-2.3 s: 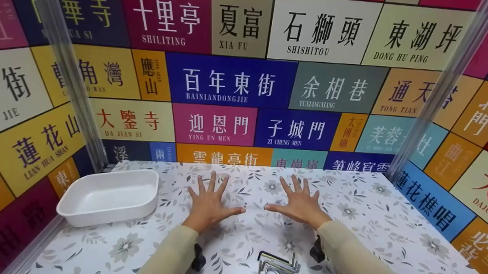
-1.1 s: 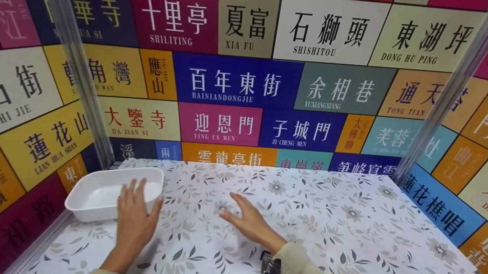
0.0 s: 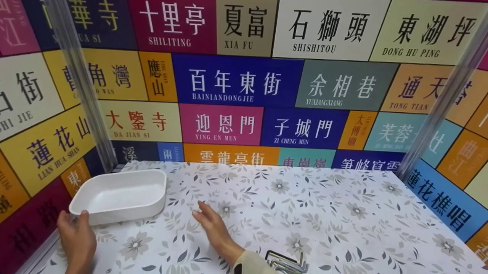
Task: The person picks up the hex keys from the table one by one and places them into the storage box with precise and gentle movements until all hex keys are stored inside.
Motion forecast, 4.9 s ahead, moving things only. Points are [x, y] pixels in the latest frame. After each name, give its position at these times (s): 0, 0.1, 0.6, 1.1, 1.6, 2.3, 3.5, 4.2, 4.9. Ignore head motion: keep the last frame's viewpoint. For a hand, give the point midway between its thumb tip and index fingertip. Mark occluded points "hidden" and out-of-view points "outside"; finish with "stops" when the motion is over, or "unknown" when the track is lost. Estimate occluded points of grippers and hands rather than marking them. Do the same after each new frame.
white plastic storage box: [119, 196] [119, 197] [119, 196] [120, 197] [126, 199] [137, 199] [171, 196] [209, 193] [244, 193]
left hand: [76, 208] [77, 208] [77, 207] [81, 208] [89, 207] [100, 206] [136, 196] [173, 191] [211, 190]
right hand: [203, 203] [200, 202] [189, 200] [181, 199] [181, 199] [183, 199] [214, 196] [254, 192] [290, 194]

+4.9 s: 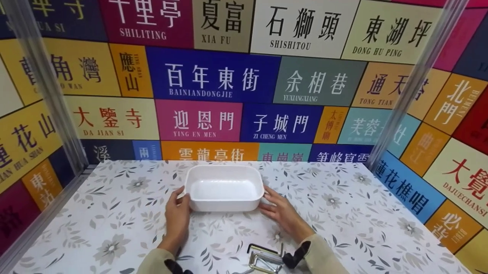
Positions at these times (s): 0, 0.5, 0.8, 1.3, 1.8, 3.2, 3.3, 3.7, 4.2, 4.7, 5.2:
white plastic storage box: [224, 188] [234, 186] [237, 186] [238, 186] stops
black hex key: [262, 248] [262, 248] [262, 248] [262, 248] [262, 248] [262, 248] [262, 248] [262, 248] [260, 244] [260, 243] [263, 238]
left hand: [190, 186] [202, 184] [205, 184] stops
right hand: [270, 188] [279, 188] [280, 188] [283, 187] [285, 188] [266, 235] [266, 236] [265, 238] [266, 238] [264, 236] [268, 232]

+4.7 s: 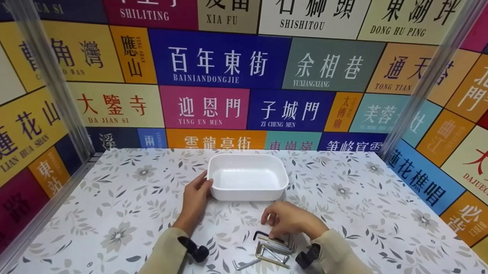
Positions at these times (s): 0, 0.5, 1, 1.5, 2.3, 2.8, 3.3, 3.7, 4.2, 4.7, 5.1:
black hex key: [269, 235] [272, 230] [272, 230] [272, 228] [275, 209] [273, 189] [263, 175] [261, 170] [262, 175] stops
right hand: [272, 227] [276, 223] [276, 226] [277, 224] [280, 205] [278, 185] [267, 171] [265, 165] [266, 171] stops

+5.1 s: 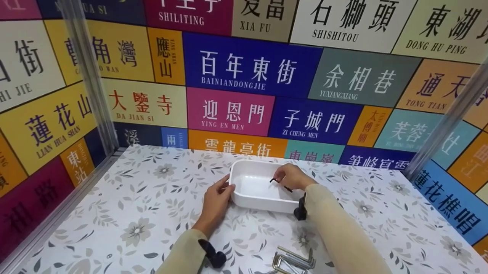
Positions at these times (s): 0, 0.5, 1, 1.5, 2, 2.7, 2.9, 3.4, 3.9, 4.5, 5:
right hand: [285, 179] [284, 181] [284, 183] [282, 175] [292, 175] [296, 230] [297, 235] [294, 244] stops

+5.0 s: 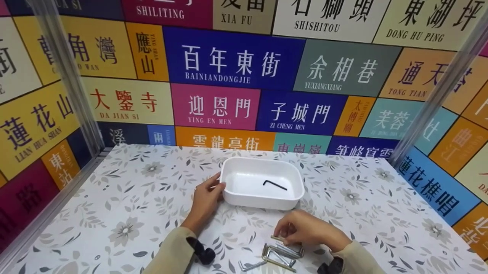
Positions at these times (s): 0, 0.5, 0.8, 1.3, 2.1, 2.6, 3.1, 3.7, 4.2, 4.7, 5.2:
gold hex key: [284, 241] [284, 241] [286, 235] [293, 217] [284, 182] [276, 185] [273, 188] [273, 191] stops
right hand: [285, 237] [285, 236] [288, 229] [291, 212] [284, 178] [276, 180] [275, 183] [276, 186] [277, 184] [276, 179] [284, 202]

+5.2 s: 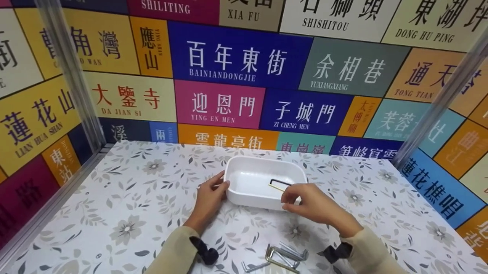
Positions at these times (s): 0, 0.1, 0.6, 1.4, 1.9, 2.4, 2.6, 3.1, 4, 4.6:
small silver hex key: [294, 250] [294, 250] [294, 250] [294, 250] [293, 248] [293, 247] [293, 247] [296, 237] [286, 190] [269, 183]
right hand: [288, 202] [289, 207] [295, 234] [296, 241] [296, 239] [296, 241] [296, 242] [298, 228] [285, 186] [269, 179]

